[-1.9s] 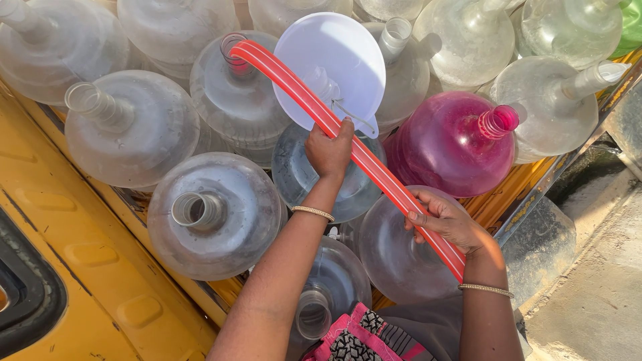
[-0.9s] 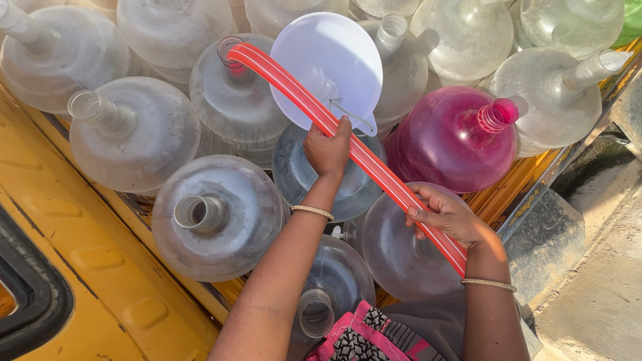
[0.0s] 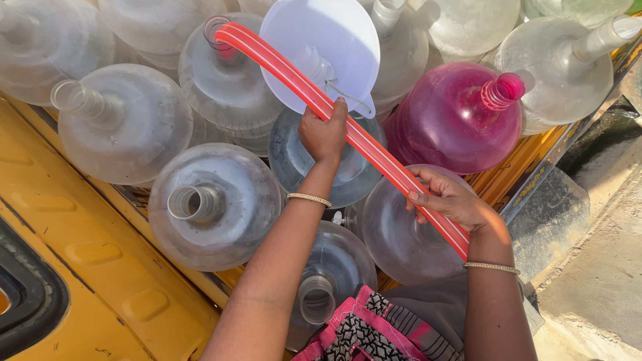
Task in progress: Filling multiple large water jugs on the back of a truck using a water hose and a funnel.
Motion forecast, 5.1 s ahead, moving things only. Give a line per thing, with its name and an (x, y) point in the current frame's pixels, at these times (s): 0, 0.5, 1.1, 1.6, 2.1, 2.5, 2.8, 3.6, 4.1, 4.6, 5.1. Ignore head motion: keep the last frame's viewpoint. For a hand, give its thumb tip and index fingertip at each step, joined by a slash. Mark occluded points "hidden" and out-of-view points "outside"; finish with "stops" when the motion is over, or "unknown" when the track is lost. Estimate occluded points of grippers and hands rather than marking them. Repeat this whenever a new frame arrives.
red hose with white stripes: (359, 138) (354, 136) (360, 129) (356, 129) (349, 130) (354, 134) (350, 139) (344, 153) (341, 154) (333, 163) (325, 172)
left hand: (341, 100)/(335, 110) (328, 87)/(320, 98) (322, 68)/(316, 79) (318, 69)/(313, 81) (310, 74)/(306, 85) (317, 80)/(313, 91) (313, 83)/(308, 94) (308, 95)/(301, 103) (310, 103)/(302, 111) (300, 109)/(295, 117) (296, 116)/(289, 123)
right hand: (407, 192)/(395, 176) (399, 184)/(386, 166) (400, 176)/(387, 156) (396, 176)/(384, 156) (392, 171)/(377, 154) (399, 174)/(383, 160) (390, 177)/(376, 163) (371, 180)/(372, 187) (366, 177)/(372, 183) (357, 186)/(357, 197) (334, 211)/(351, 200)

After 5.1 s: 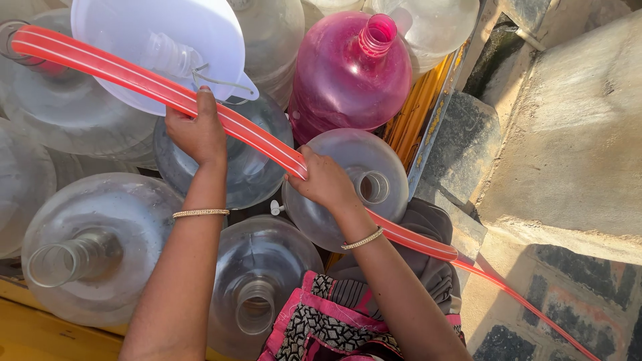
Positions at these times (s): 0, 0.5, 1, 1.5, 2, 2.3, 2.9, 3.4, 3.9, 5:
red hose with white stripes: (261, 140) (260, 143) (263, 141) (267, 141) (272, 134) (268, 131) (275, 123) (276, 118) (279, 116) (282, 114)
left hand: (203, 88)/(200, 98) (201, 91)/(199, 101) (206, 88)/(203, 97) (207, 82)/(206, 91) (210, 69)/(208, 77) (206, 68)/(206, 75) (212, 58)/(212, 65) (214, 51)/(214, 60) (217, 48)/(216, 55) (222, 41)/(220, 49)
right hand: (285, 179)/(301, 160) (292, 182)/(302, 163) (294, 183)/(304, 165) (293, 180)/(305, 166) (296, 172)/(310, 156) (294, 170)/(307, 155) (299, 162)/(312, 149) (301, 161)/(313, 146) (302, 159)/(316, 146) (304, 155)/(318, 142)

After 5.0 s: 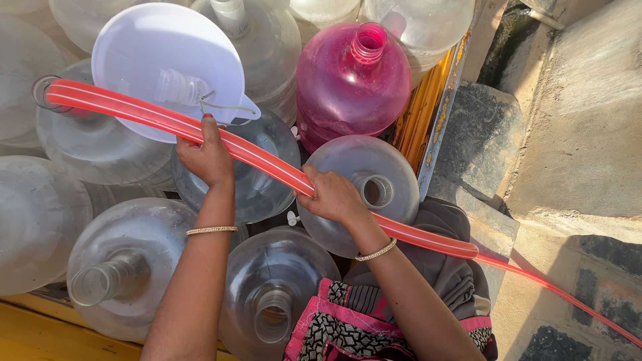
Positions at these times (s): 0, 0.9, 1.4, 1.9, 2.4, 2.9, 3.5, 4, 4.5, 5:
left hand: (207, 115)/(207, 122) (212, 113)/(212, 119) (215, 110)/(214, 115) (221, 107)/(220, 112) (224, 108)/(224, 113) (226, 109)/(226, 115) stops

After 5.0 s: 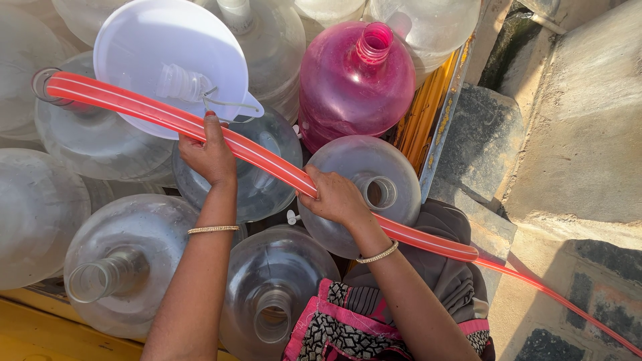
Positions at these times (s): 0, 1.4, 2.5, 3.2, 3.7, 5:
red hose with white stripes: (271, 162) (269, 168) (264, 158) (256, 163) (254, 165) (265, 162)
left hand: (209, 114)/(212, 120) (204, 121)/(205, 128) (210, 128)/(211, 140) (200, 133)/(202, 145) (198, 132)/(199, 145) (213, 125)/(214, 140)

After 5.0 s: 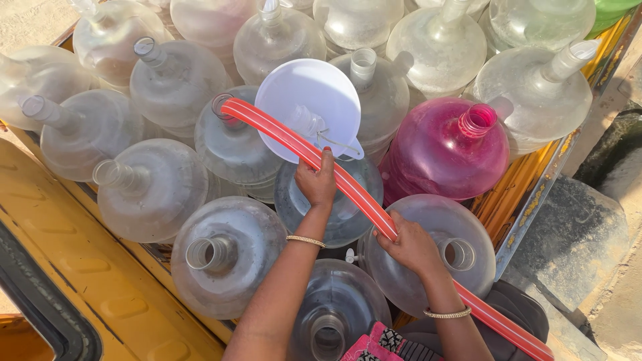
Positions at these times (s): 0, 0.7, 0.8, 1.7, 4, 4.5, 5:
red hose with white stripes: (356, 194) (339, 182) (334, 181) (331, 178) (331, 124) (338, 120) (327, 118)
left hand: (329, 148)/(323, 160) (309, 147)/(308, 155) (304, 147)/(303, 155) (302, 153)/(301, 162) unknown
right hand: (375, 233)/(387, 226) (374, 223)/(384, 213) (370, 222)/(381, 213) (376, 218)/(386, 202) (356, 173)/(365, 164) (365, 169)/(373, 159) (357, 165)/(364, 155)

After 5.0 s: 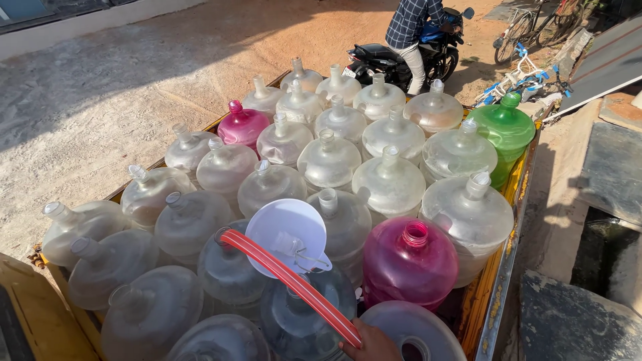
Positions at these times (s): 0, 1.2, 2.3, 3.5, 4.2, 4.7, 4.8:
red hose with white stripes: (305, 291) (342, 279) (337, 282) (315, 284) (315, 298) stops
white plastic funnel: (286, 239) (286, 239) (286, 239) (304, 237) (306, 241) stops
left hand: (336, 348)/(330, 335) (323, 251)/(327, 255) (314, 253)/(319, 255) (278, 246)/(269, 249) (278, 259)/(257, 259) stops
right hand: (340, 346)/(350, 331) (365, 322)/(369, 321) (361, 318)/(364, 315) (365, 328)/(367, 332) (366, 338)/(367, 339) stops

